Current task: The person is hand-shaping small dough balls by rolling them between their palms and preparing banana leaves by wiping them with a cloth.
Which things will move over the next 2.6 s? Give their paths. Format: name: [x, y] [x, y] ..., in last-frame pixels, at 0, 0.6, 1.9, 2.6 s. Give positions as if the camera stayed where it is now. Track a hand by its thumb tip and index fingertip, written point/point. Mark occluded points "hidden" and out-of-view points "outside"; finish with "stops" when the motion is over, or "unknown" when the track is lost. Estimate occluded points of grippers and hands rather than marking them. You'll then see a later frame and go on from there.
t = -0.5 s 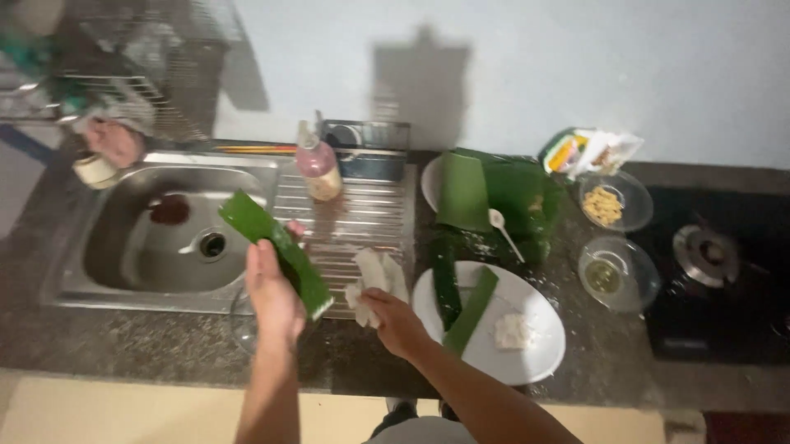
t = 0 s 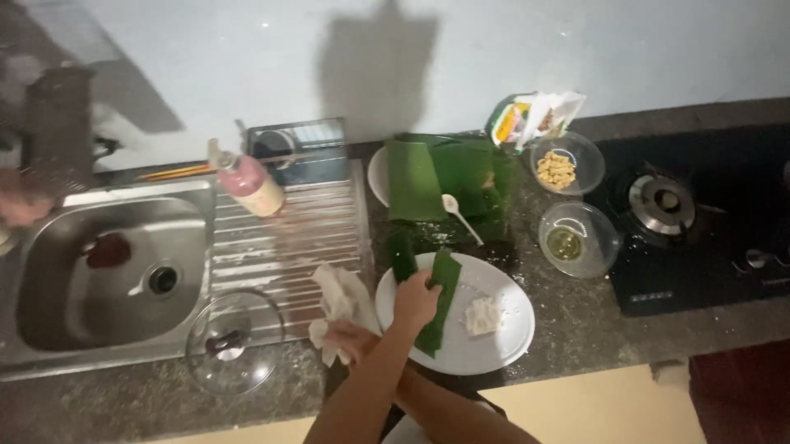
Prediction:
dark green banana leaf strip: [404, 261] [413, 281] [72, 249] [246, 276]
white wiping cloth: [342, 308] [346, 301] [326, 334] [264, 286]
left hand: [444, 283]/[432, 273] [407, 248]/[391, 251] [43, 254]/[58, 265] [188, 269]/[200, 267]
right hand: [356, 365]/[361, 373] [354, 367]/[364, 357] [337, 354]/[332, 339] [270, 311]/[270, 263]

